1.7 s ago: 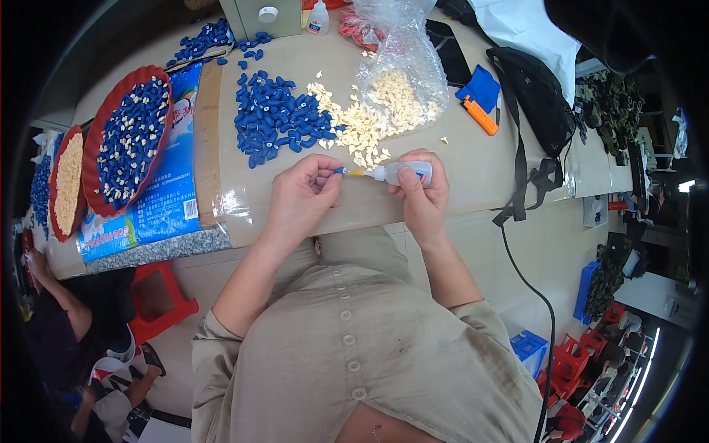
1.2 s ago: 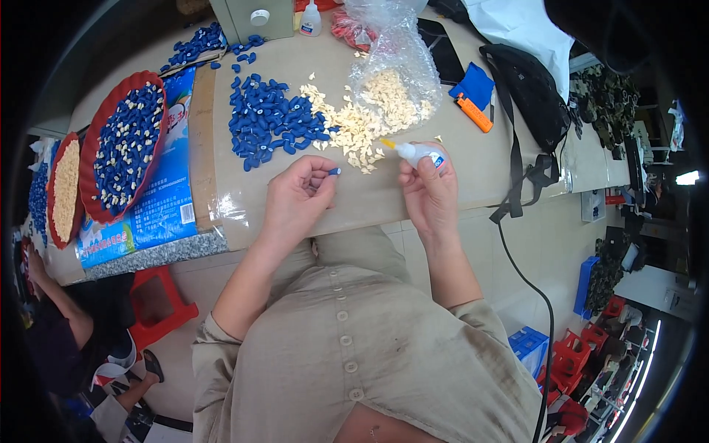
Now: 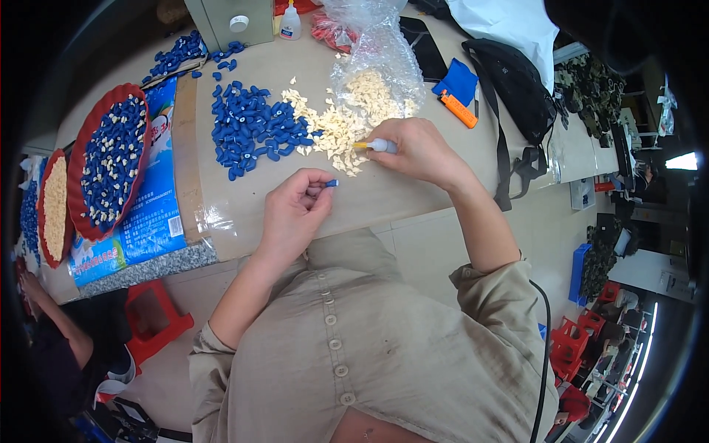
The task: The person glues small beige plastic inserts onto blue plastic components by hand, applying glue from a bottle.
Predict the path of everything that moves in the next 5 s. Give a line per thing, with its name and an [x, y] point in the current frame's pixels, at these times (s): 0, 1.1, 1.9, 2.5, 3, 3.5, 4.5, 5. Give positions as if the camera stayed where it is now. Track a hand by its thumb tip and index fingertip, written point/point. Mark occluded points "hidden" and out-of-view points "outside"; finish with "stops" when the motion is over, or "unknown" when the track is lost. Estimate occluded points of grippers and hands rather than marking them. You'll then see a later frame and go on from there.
white glue bottle with yellow nozzle: [381, 145] [369, 182] [369, 179] [377, 180] [371, 178] [379, 163] [377, 168] [388, 161]
blue plastic component: [331, 184] [337, 191] [338, 190] [243, 201] hidden hidden hidden hidden
blue plastic component: hidden hidden [274, 155] [274, 155] [292, 161] [309, 168] [313, 169] [315, 169]
left hand: [332, 193]/[332, 184] [328, 199]/[335, 188] [333, 195]/[336, 189] [253, 164]/[266, 159] [283, 166]/[274, 155] [316, 175]/[316, 161] unknown
right hand: [379, 155]/[374, 145] [349, 186]/[352, 193] [349, 190]/[350, 193] [378, 171]/[368, 166] [383, 169]/[368, 161] [389, 159]/[381, 149] [383, 165]/[381, 159] [400, 155]/[392, 151]

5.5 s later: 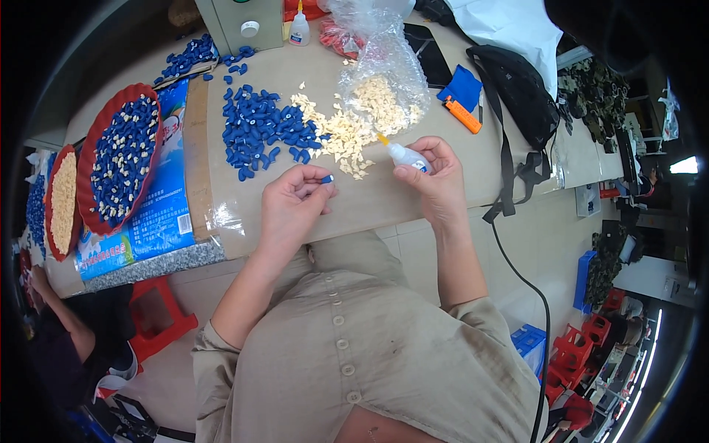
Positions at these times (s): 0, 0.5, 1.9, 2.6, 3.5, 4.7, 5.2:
white glue bottle with yellow nozzle: [408, 158] [389, 162] [376, 185] [371, 183] [376, 177] [381, 161] [382, 163]
blue plastic component: [327, 179] [335, 186] [337, 187] [340, 192] [281, 186] hidden hidden
blue plastic component: [274, 153] [274, 153] [274, 153] [274, 153] [274, 153] [315, 168] [318, 168]
small beige plastic insert: hidden hidden [342, 182] [343, 189] [288, 181] hidden hidden
left hand: [331, 187]/[332, 176] [338, 194]/[338, 183] [337, 196]/[338, 183] [334, 201]/[340, 187] [275, 165]/[290, 158] [320, 175]/[320, 163] [321, 176]/[321, 165]
right hand: [404, 164]/[412, 146] [380, 165]/[380, 154] [354, 181]/[353, 186] [351, 188]/[352, 193] [378, 167]/[371, 164] [393, 156]/[384, 149] [393, 158]/[386, 150]

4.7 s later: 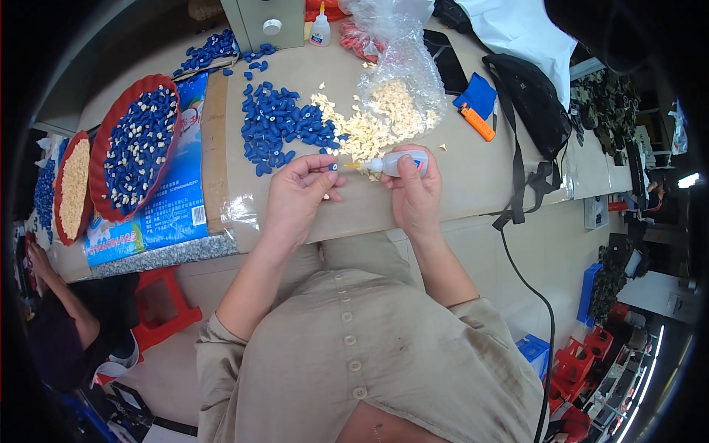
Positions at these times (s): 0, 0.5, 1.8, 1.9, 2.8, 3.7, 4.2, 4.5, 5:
white glue bottle with yellow nozzle: [398, 164] [398, 166] [423, 154] [424, 156] [403, 181] [388, 190] [393, 184] [387, 183] [393, 174]
blue plastic component: [332, 167] [335, 168] [347, 174] [348, 174] [351, 181] [354, 192] [354, 187] [355, 188] [289, 179]
small beige plastic insert: hidden hidden hidden hidden hidden [358, 189] [359, 186] [359, 186] [285, 187]
left hand: [337, 175]/[337, 163] [338, 176]/[338, 165] [351, 182]/[347, 172] [353, 182]/[350, 172] [352, 190]/[349, 179] [350, 197]/[353, 189] [352, 193]/[354, 183] [353, 195]/[355, 186] [296, 153]/[301, 163]
right hand: [409, 160]/[401, 152] [409, 161]/[402, 153] [414, 162]/[424, 147] [410, 163]/[421, 150] [374, 177]/[372, 179] [364, 185]/[365, 192] [367, 186]/[367, 190] [366, 186]/[366, 190] [402, 166]/[389, 157]

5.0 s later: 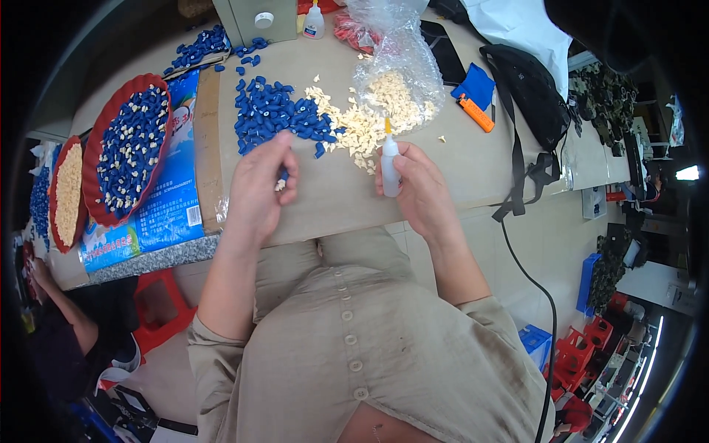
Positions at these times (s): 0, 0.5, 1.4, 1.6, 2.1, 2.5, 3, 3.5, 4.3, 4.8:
white glue bottle with yellow nozzle: [390, 167] [402, 154] [394, 158] [393, 159] [393, 159] [415, 146] [396, 167] [388, 164] [389, 169] [382, 173]
blue plastic component: [319, 150] [317, 162] [331, 159] [331, 160] [332, 160] [332, 164] [337, 171] [341, 173] [349, 182] [344, 181]
left hand: [290, 148]/[296, 158] [309, 172]/[313, 160] [334, 167]/[332, 156] [335, 168]/[331, 155] [334, 169]/[332, 157] [336, 171]/[333, 159] [339, 179]/[337, 167] [343, 182]/[341, 172] [345, 188]/[346, 180] [342, 188]/[344, 180]
right hand: [399, 158]/[385, 149] [415, 144]/[403, 138] [405, 153]/[399, 147] [403, 152]/[397, 146] [400, 152]/[396, 146] [421, 147]/[420, 135] [386, 172]/[389, 163] [383, 172]/[389, 169] [362, 178]/[364, 180] [357, 182]/[358, 183]

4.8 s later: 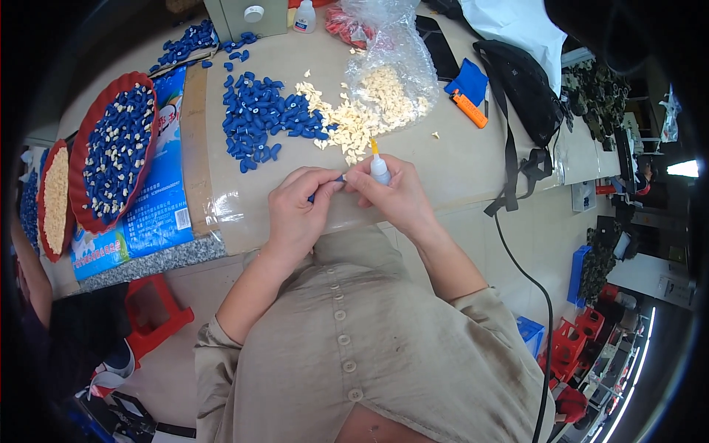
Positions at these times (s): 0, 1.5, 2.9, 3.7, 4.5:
white glue bottle with yellow nozzle: [379, 169] [387, 174] [401, 165] hidden [409, 148]
blue plastic component: [275, 151] [275, 151] [331, 170] stops
left hand: [337, 185]/[340, 177] [264, 170]/[275, 179] [330, 172]/[333, 156] [337, 179]/[340, 157] [336, 177]/[335, 156]
right hand: [353, 179]/[353, 180] [387, 169]/[378, 160] [410, 160]/[406, 153] unknown

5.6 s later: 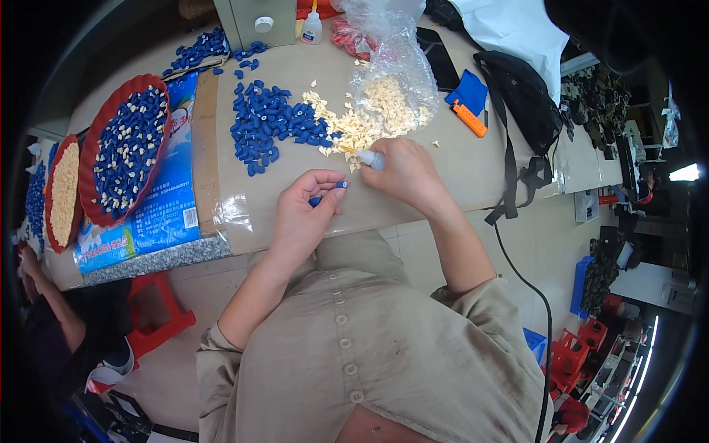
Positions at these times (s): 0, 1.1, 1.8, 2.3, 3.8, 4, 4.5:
white glue bottle with yellow nozzle: [372, 159] [382, 185] [378, 192] [382, 188] [386, 186] [385, 184] [390, 180]
left hand: [345, 192]/[344, 180] [346, 196]/[343, 187] [343, 202]/[344, 195] [345, 203]/[346, 195] [144, 145]/[151, 147] [220, 156]/[222, 161] [294, 178]/[290, 170]
right hand: [371, 171]/[378, 160] [361, 182]/[360, 187] [359, 190]/[364, 200] [361, 193]/[363, 196] [391, 171]/[374, 170] [391, 171]/[377, 172] [401, 169]/[386, 161]

